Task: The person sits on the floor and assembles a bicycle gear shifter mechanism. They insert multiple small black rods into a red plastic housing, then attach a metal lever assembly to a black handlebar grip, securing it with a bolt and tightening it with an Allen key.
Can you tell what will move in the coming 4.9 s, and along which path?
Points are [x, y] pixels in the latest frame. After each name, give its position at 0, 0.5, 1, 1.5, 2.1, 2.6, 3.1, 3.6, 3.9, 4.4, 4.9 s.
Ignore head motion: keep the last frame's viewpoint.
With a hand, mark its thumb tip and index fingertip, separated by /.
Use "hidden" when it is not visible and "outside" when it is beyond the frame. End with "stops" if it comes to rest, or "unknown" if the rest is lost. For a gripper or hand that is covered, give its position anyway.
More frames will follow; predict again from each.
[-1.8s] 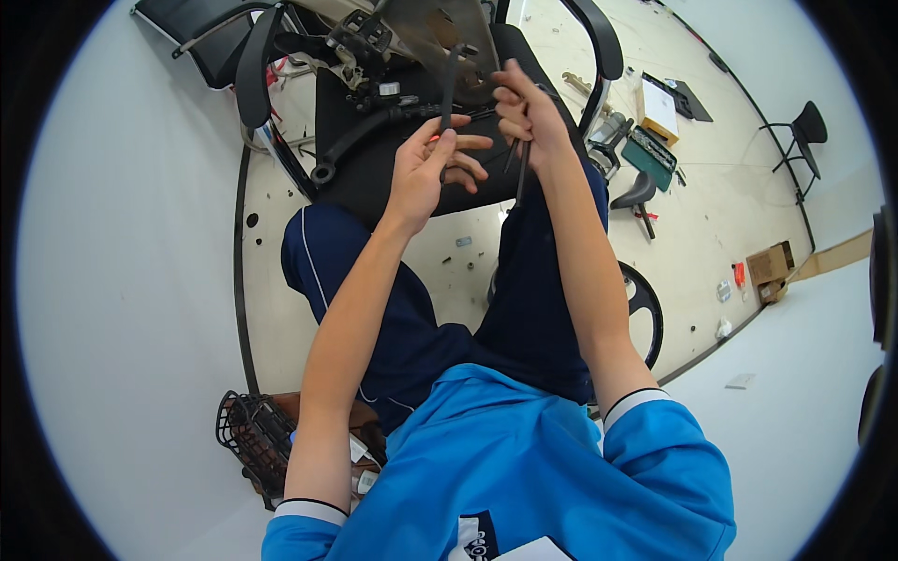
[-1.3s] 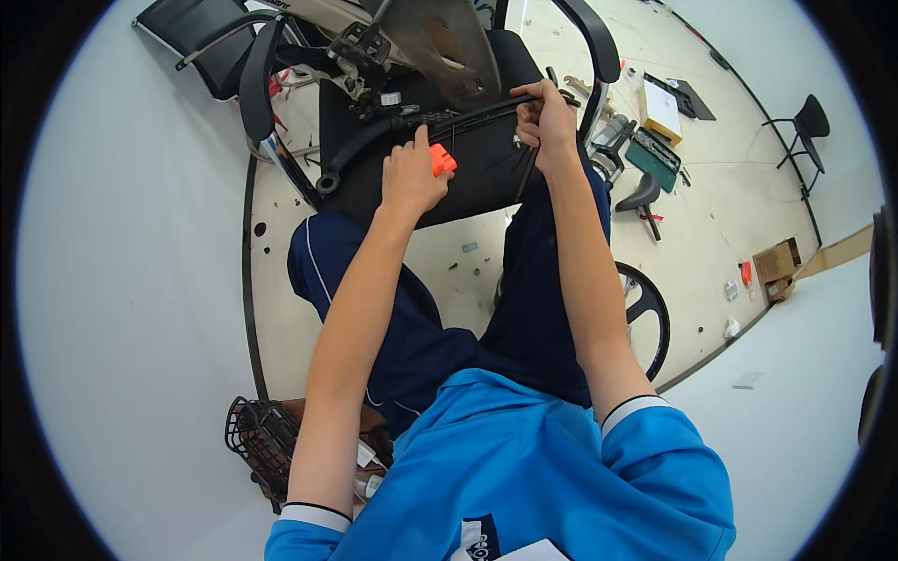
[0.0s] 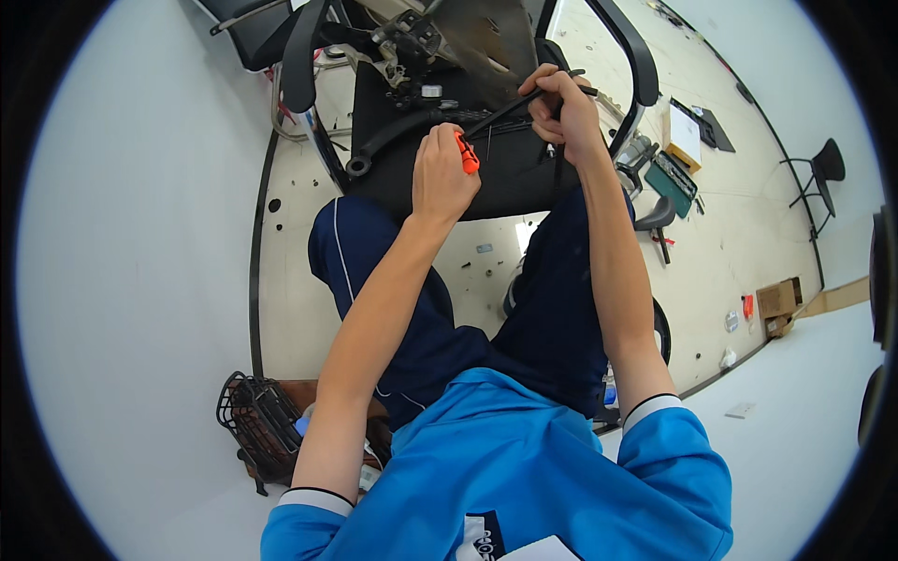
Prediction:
orange hex key holder: [467, 154] [476, 158] [464, 160] [467, 157] [470, 153] [477, 150] [489, 160] [481, 158] [481, 159] [489, 167] [469, 157]
largest black hex key: [514, 107] [505, 117] [497, 104] [430, 115] [462, 110] [456, 117] [471, 129] [465, 127] [468, 131] [483, 141] hidden
long black hex key: [560, 147] [539, 119] [544, 79] [463, 112] [553, 130] [557, 112] [573, 131] [548, 108] [543, 111] [545, 112] [513, 107]
medium black hex key: hidden hidden hidden hidden hidden [552, 117] [580, 96] [545, 87] [548, 74] [553, 74] [552, 56]
left hand: [469, 152]/[458, 132] [479, 159]/[476, 135] [468, 157]/[462, 137] [491, 139]/[451, 111] [504, 169]/[483, 158] [519, 163]/[479, 160] [527, 174]/[486, 168] [522, 169]/[483, 164] [520, 168]/[481, 161] [522, 172]/[487, 162] [484, 152]/[460, 148]
right hand: [544, 79]/[526, 93] [499, 109]/[491, 127] [502, 70]/[513, 91] [434, 117]/[457, 127] [479, 112]/[487, 118] [538, 45]/[521, 75] [560, 25]/[559, 69] [562, 30]/[565, 65] [555, 26]/[561, 61] [557, 28]/[566, 59] [532, 34]/[545, 65]

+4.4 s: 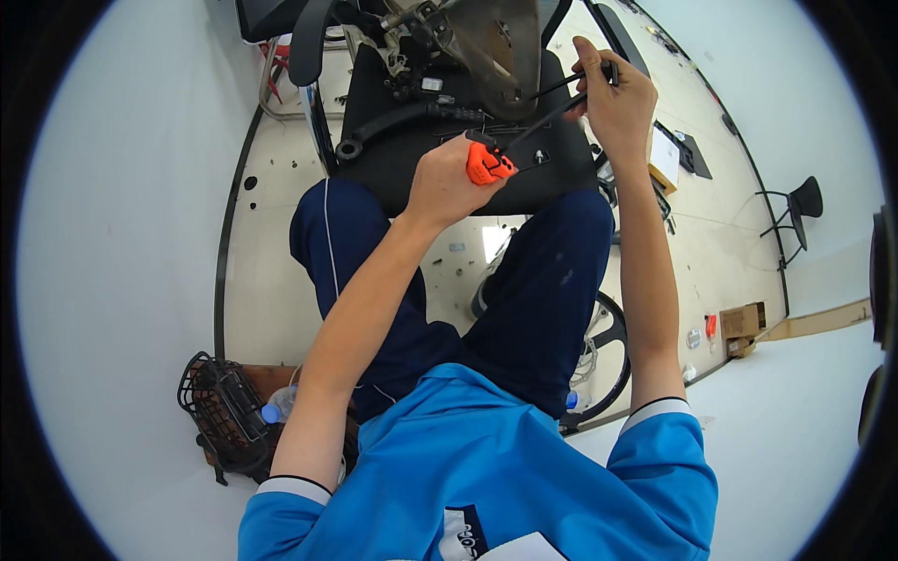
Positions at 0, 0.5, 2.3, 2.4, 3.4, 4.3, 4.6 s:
orange hex key holder: [488, 164] [467, 152] [476, 155] [476, 155] [458, 152] [465, 147] [465, 147]
largest black hex key: [480, 139] hidden [452, 121] [453, 122] [439, 123] hidden hidden
long black hex key: [547, 119] [516, 110] [466, 120] [467, 121] [448, 116] hidden hidden
medium black hex key: [561, 84] [562, 68] [530, 92] [520, 105] [461, 132] hidden hidden
left hand: [514, 173]/[481, 160] [477, 150]/[455, 143] [494, 166]/[467, 160] [493, 166]/[467, 159] [491, 156]/[467, 147] [487, 151]/[462, 153] [485, 154]/[460, 154]
right hand: [574, 43]/[574, 72] [548, 44]/[553, 75] [590, 16]/[585, 64] [581, 18]/[576, 65] [467, 137]/[457, 117] [543, 116]/[546, 113] [518, 135]/[519, 129]

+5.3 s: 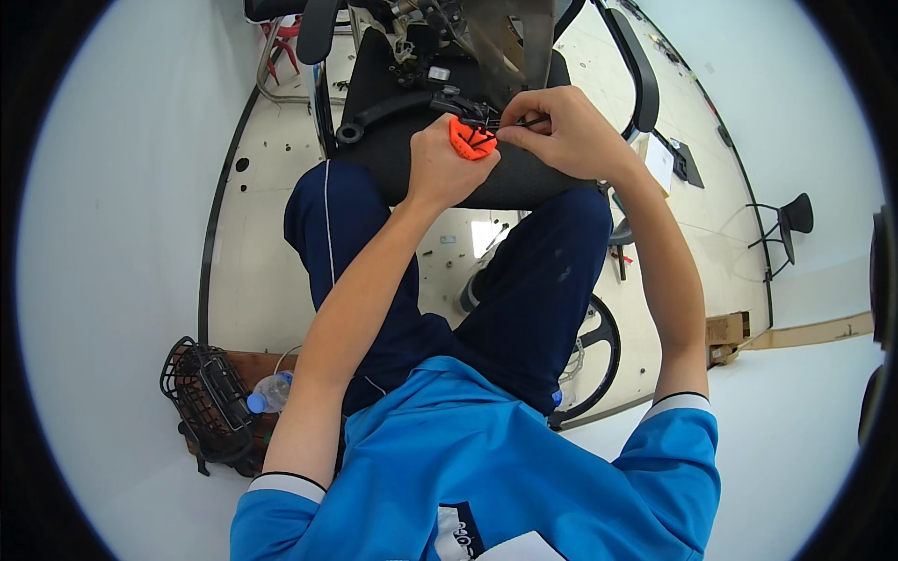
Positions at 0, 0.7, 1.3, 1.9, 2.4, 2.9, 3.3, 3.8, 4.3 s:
orange hex key holder: [471, 139] [484, 147] [482, 148] [481, 155] [494, 214] [490, 178] [491, 187] [471, 159] [475, 163]
largest black hex key: hidden hidden hidden hidden hidden [492, 139] [497, 146] [462, 129] [463, 133]
small thin black hex key: [519, 125] [531, 120] [512, 130] [503, 133] [531, 177] [525, 160] [548, 157] [500, 136] [504, 140]
left hand: [494, 144]/[465, 145] [497, 155]/[473, 147] [497, 157]/[472, 150] [491, 168]/[474, 158] [489, 244]/[492, 223] [491, 205]/[478, 188] [495, 210]/[484, 188] [475, 166]/[458, 149] [489, 170]/[461, 160]
right hand: [509, 135]/[510, 128] [510, 125]/[519, 123] [497, 135]/[511, 135] [485, 134]/[508, 135] [511, 190]/[533, 181] [530, 169]/[522, 156] [539, 157]/[530, 153] [514, 113]/[506, 134] [508, 126]/[502, 136]

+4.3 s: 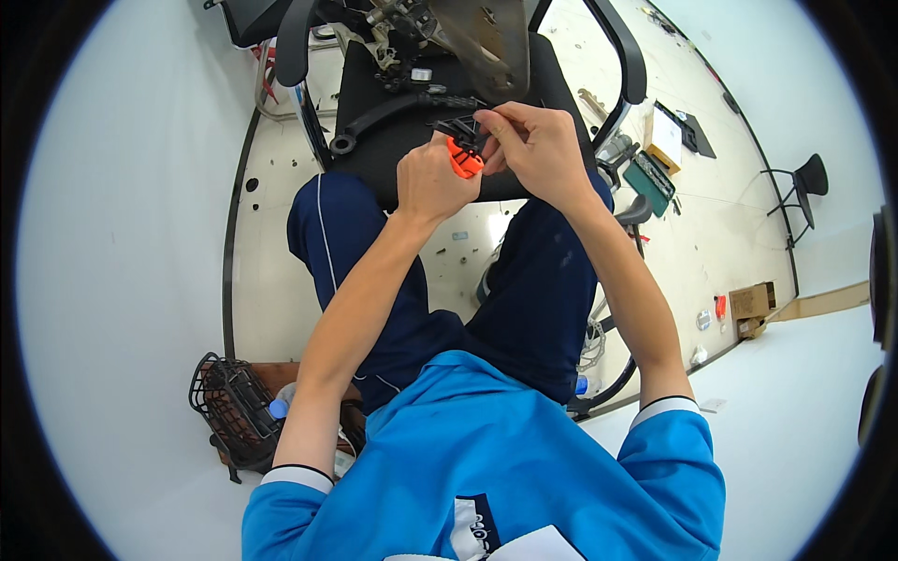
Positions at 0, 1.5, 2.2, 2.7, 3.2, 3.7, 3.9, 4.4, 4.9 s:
orange hex key holder: [464, 158] [463, 159] [466, 158] [466, 151] [468, 147] [471, 150] [468, 152] [483, 174] [482, 173]
left hand: [479, 163]/[451, 157] [486, 158]/[458, 141] [487, 159]/[460, 144] [491, 153]/[462, 142] [488, 153]/[460, 143] [491, 156]/[461, 149] [491, 156]/[461, 148] [499, 197]/[484, 183] [500, 196]/[485, 182]
right hand: [484, 117]/[481, 128] [520, 123]/[501, 126] [494, 126]/[485, 130] [494, 116]/[485, 124] [499, 115]/[490, 117] [491, 108]/[481, 119] [477, 109]/[469, 121] [468, 114]/[466, 127] [472, 120]/[469, 130]

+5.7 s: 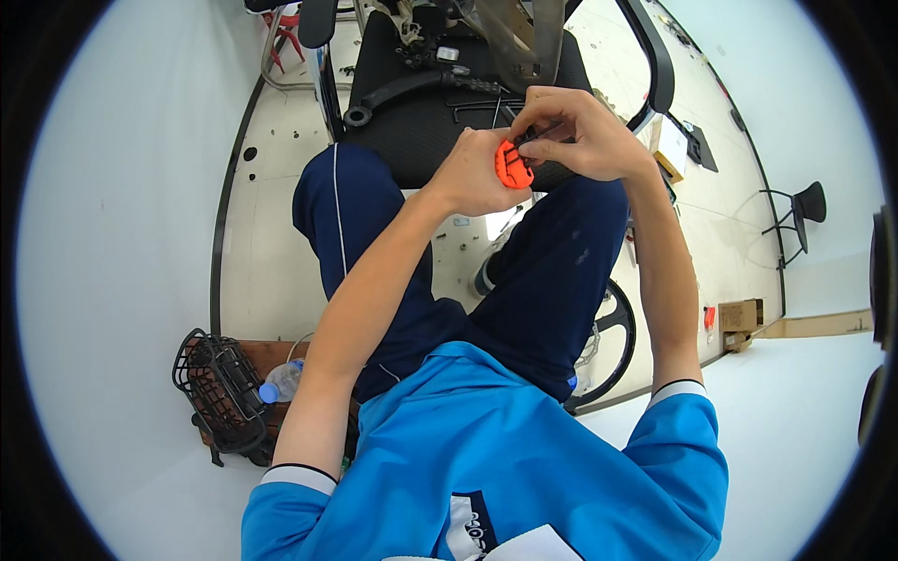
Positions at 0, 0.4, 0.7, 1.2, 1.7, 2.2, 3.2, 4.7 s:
orange hex key holder: [512, 165] [501, 147] [499, 151] [493, 153] [504, 167] [498, 151] stops
left hand: [522, 186]/[516, 163] [515, 168]/[499, 149] [510, 167]/[497, 144] [510, 167]/[492, 139] [502, 178]/[497, 157] [502, 162]/[491, 136] [513, 174]/[501, 147] [513, 185]/[498, 164]
right hand: [528, 147]/[517, 134] [523, 134]/[501, 104] [523, 133]/[501, 103] [533, 117]/[522, 114] [506, 129]/[508, 124] [539, 129]/[534, 117] [524, 157]/[513, 136] [527, 171]/[525, 161]

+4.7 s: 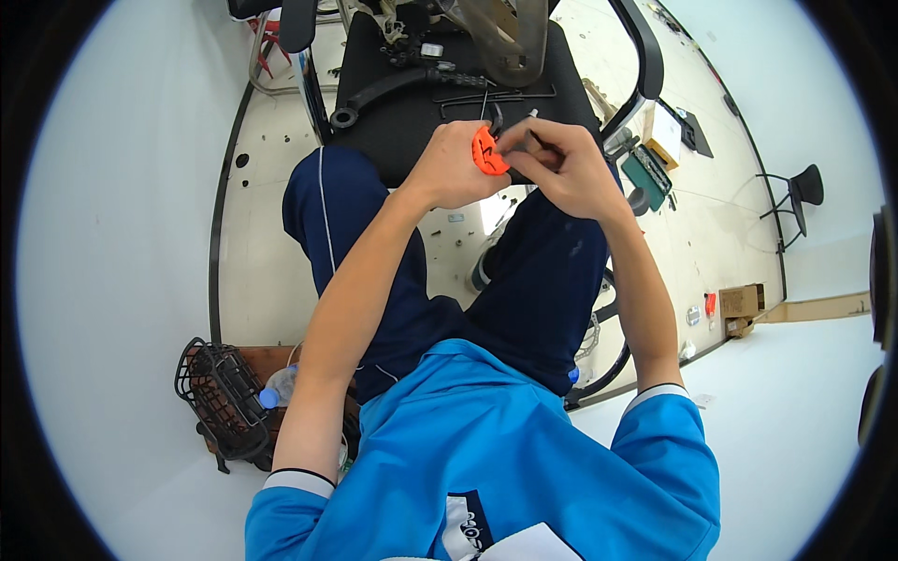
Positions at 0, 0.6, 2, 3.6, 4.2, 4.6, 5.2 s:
orange hex key holder: [488, 151] [496, 161] [500, 174] [497, 194] [496, 175] [454, 138] [395, 126]
largest black hex key: hidden [505, 120] hidden [511, 160] [499, 134] [467, 203] [430, 169]
long black hex key: hidden hidden hidden hidden hidden [472, 203] [429, 178]
small thin black hex key: [530, 137] [542, 117] [530, 157] hidden hidden hidden hidden
left hand: [503, 179]/[487, 159] [504, 183]/[488, 163] [506, 189]/[500, 167] [496, 218]/[492, 192] [512, 189]/[499, 158] [494, 133]/[472, 143] [414, 120]/[408, 125]
right hand: [515, 164]/[513, 154] [539, 108]/[521, 120] [509, 158]/[505, 140] [534, 162]/[536, 161] [517, 171]/[516, 160] [528, 126]/[526, 127] [490, 124]/[481, 117]

